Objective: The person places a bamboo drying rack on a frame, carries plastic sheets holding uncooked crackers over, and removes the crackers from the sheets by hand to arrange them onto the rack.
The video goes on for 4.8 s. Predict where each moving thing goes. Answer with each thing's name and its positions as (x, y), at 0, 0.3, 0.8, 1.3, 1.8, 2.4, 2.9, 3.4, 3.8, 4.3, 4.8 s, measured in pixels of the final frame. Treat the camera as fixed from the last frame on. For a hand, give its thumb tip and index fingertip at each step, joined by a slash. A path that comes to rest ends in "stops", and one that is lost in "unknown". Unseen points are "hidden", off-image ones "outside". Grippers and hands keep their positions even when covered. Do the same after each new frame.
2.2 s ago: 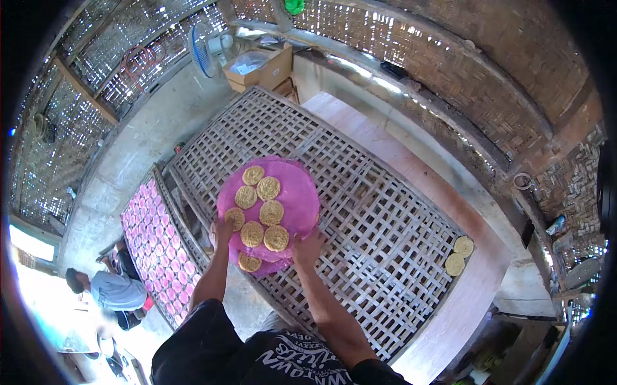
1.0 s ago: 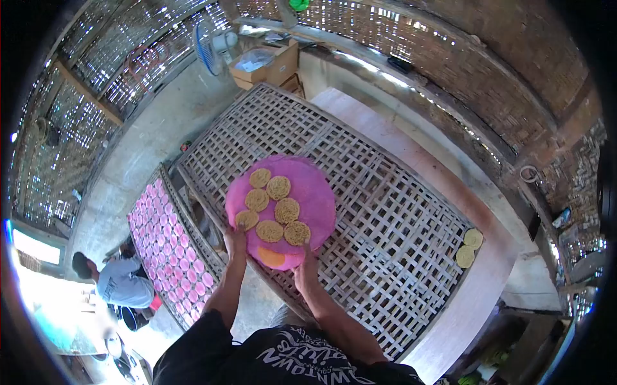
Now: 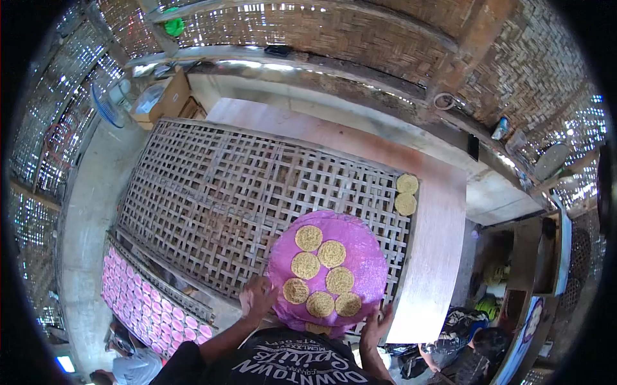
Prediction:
round yellow cracker: (332, 254) (332, 252) (366, 240) (402, 227) (406, 221) stops
round yellow cracker: (308, 238) (308, 238) (308, 238) (308, 238) (312, 235) (319, 216) (381, 180) (387, 178) stops
round yellow cracker: (306, 266) (306, 266) (306, 266) (306, 266) (306, 266) (306, 266) (310, 265) (314, 270) (349, 276) (385, 197) (387, 198)
left hand: (280, 290)/(270, 287) (322, 258)/(326, 250) (365, 241)/(364, 232) (391, 219)/(391, 215) (325, 245)/(320, 231) (316, 204)/(316, 202) (303, 262)/(310, 250) (317, 273)/(312, 265) (346, 286)/(345, 268) (339, 286)/(343, 268) (350, 290)/(343, 282)
right hand: (376, 309)/(386, 306) (329, 270)/(333, 261) (380, 237)/(373, 238) (411, 227)/(416, 222) (409, 223)/(415, 213) (326, 218)/(326, 204) (387, 177)/(388, 174) (347, 248)/(347, 252) (352, 261)/(346, 263) (393, 193)/(390, 192) (376, 236)/(377, 244)

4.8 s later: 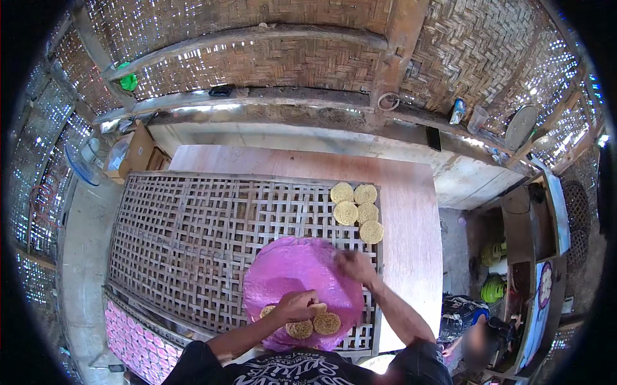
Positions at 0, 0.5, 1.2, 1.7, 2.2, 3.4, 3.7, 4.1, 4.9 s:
round pink plastic sheet: (303, 291) (303, 291) (303, 291) (303, 291) (303, 291) (288, 290) (237, 283) (228, 275) (228, 275)
stack of pink plastic sheets: hidden hidden hidden hidden hidden (308, 352) (246, 338) stops
round yellow cracker: (317, 308) (336, 284) (348, 235) stops
round yellow cracker: (268, 313) (268, 313) (275, 326) (334, 286) (372, 255) stops
round yellow cracker: (327, 323) (327, 323) (327, 323) (327, 323) (327, 323) (316, 316) (265, 284) (244, 279) (333, 262)
round yellow cracker: (299, 327) (299, 327) (299, 327) (299, 327) (299, 327) (294, 326) (256, 305) (241, 302) (261, 288)
left hand: (320, 310)/(313, 304) (316, 322)/(313, 305) (273, 326)/(275, 320) (324, 320)/(330, 305) (296, 312)/(293, 293) (251, 286)/(245, 275) (200, 297)/(191, 292) (233, 297)/(229, 284) (259, 286)/(257, 279)
right hand: (335, 254)/(341, 260) (344, 281)/(342, 278) (333, 280)/(335, 276) (335, 287)/(331, 285) (374, 258)/(387, 250) (325, 297)/(332, 294) (274, 268)/(278, 258) (249, 294)/(249, 287) (340, 255)/(340, 255)

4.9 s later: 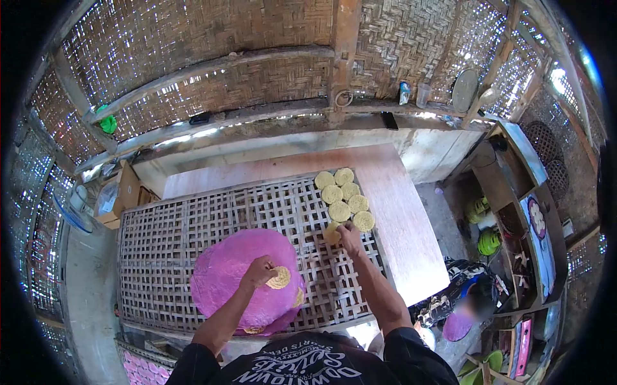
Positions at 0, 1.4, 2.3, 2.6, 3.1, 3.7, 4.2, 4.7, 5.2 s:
round pink plastic sheet: (245, 277) (269, 270) (189, 262) stops
round yellow cracker: (334, 234) (344, 227) stops
round yellow cracker: (278, 277) (367, 236) stops
round yellow cracker: hidden hidden (265, 285) (265, 283) (319, 256) (346, 245) stops
round yellow cracker: hidden hidden (269, 261) (269, 261) (269, 261) (270, 257) (272, 255) (365, 257) (373, 254)
left hand: (275, 274)/(272, 269) (291, 238)/(295, 228) (176, 270)/(164, 261) (264, 298)/(263, 284) (321, 252)/(321, 243) (280, 258)/(281, 250) (267, 261)/(266, 254) (361, 252)/(360, 245) (277, 266)/(275, 258)
right hand: (338, 226)/(337, 228) (358, 252)/(368, 240) (280, 298)/(276, 289) (273, 295)/(269, 286) (328, 251)/(326, 250) (314, 268)/(313, 259) (278, 256)/(280, 250) (369, 257)/(374, 249) (331, 270)/(333, 261)

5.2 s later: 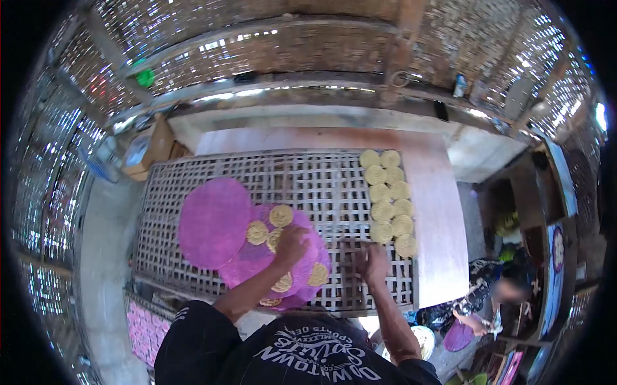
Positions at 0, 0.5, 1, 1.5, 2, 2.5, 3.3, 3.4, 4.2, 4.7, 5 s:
round pink plastic sheet with print: (270, 252) (270, 252) (277, 255) (288, 253) (292, 262) (323, 269) (323, 269) (323, 269) (323, 269) (323, 269) (345, 264)
round yellow cracker: (277, 240) (279, 236) (325, 232) (380, 249) stops
round yellow cracker: (281, 216) (281, 216) (281, 216) (281, 216) (281, 216) (319, 242) (361, 216) (365, 220) (407, 266) stops
round yellow cracker: (281, 282) (281, 282) (281, 282) (293, 291) (303, 299) (306, 320) (338, 320) (359, 311) (376, 288) (390, 279) (401, 268)
left hand: (307, 241)/(307, 232) (274, 247)/(275, 239) (318, 236)/(309, 219) (301, 273)/(292, 261) (293, 292)/(291, 288) (297, 319)/(296, 316) (329, 309)/(326, 302) (358, 297)/(357, 288) (374, 278)/(366, 263) (374, 278)/(368, 264) (312, 283)/(290, 277)
right hand: (361, 255)/(366, 246) (281, 245)/(287, 241) (336, 224)/(330, 228) (384, 247)/(383, 245) (375, 262)/(377, 248) (324, 249)/(322, 241) (371, 207)/(362, 210) (374, 208)/(366, 212) (409, 267)/(409, 255) (396, 277)/(393, 273) (405, 265)/(403, 259)

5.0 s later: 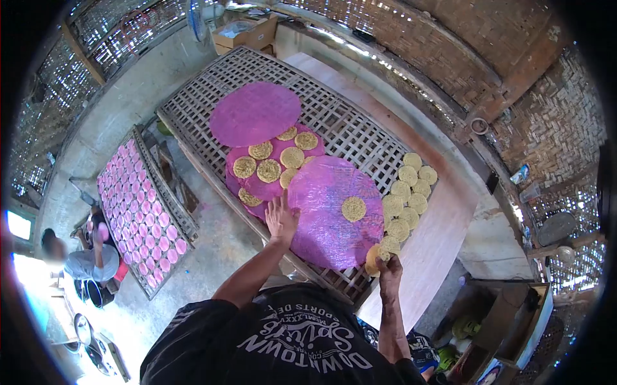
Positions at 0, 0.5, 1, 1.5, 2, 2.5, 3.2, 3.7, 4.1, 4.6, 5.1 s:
round pink plastic sheet with print: (335, 212) (298, 199) (297, 202) (295, 200) (278, 161) (237, 99) (243, 120) stops
round yellow cracker: (374, 259) (374, 259) (356, 255) stops
round yellow cracker: (354, 209) (318, 198) (316, 197) (317, 197) (368, 197) (382, 241) (359, 282) (366, 280) hidden hidden hidden
round yellow cracker: hidden hidden hidden hidden hidden (291, 177) (296, 179) (295, 184) (357, 249) (348, 265) (342, 274)
left hand: (294, 211)/(282, 190) (249, 186)/(246, 185) (266, 222)/(263, 222) (270, 223)/(268, 217) (244, 136)/(249, 134) (206, 120)/(202, 121) (295, 194)/(291, 174) (292, 185)/(290, 184) (320, 232)/(321, 218) (271, 176)/(275, 161) (273, 175)/(270, 169)
right hand: (379, 259)/(381, 252) (376, 257)/(378, 254) (359, 248)/(367, 242) (312, 205)/(317, 202) (380, 197)/(376, 189) (385, 242)/(389, 236) (364, 283)/(370, 281) (379, 279)/(388, 278) (363, 250)/(359, 250) (350, 277)/(351, 268) (345, 283)/(348, 270)

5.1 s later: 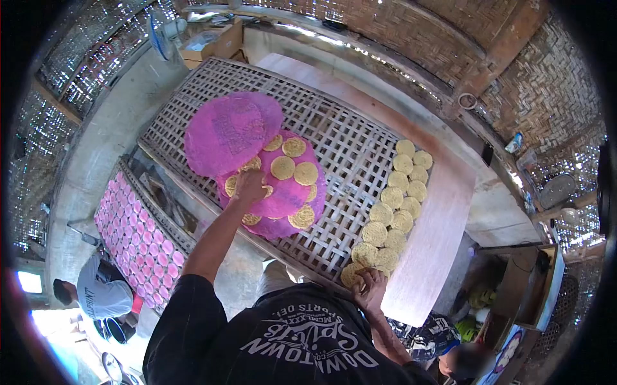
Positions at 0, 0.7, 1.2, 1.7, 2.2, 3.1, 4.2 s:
round yellow cracker: (262, 191) (319, 213) (375, 156) (390, 135) stops
round yellow cracker: (306, 173) (306, 173) (308, 174) (310, 172) (370, 168) (389, 145) (390, 145)
round yellow cracker: (294, 147) (294, 147) (294, 147) (294, 147) (294, 147) (304, 138) (374, 118)
left hand: (266, 190)/(262, 184) (322, 212)/(318, 204) (301, 174)/(309, 162) (309, 173)/(307, 166) (333, 160)/(333, 146) (309, 140)/(308, 137) (335, 122)/(337, 116)
right hand: (358, 285)/(358, 272) (343, 209)/(329, 213) (378, 157)/(379, 152) (393, 132)/(404, 126) (380, 162)/(372, 158) (376, 150)/(380, 143) (362, 134)/(372, 126)

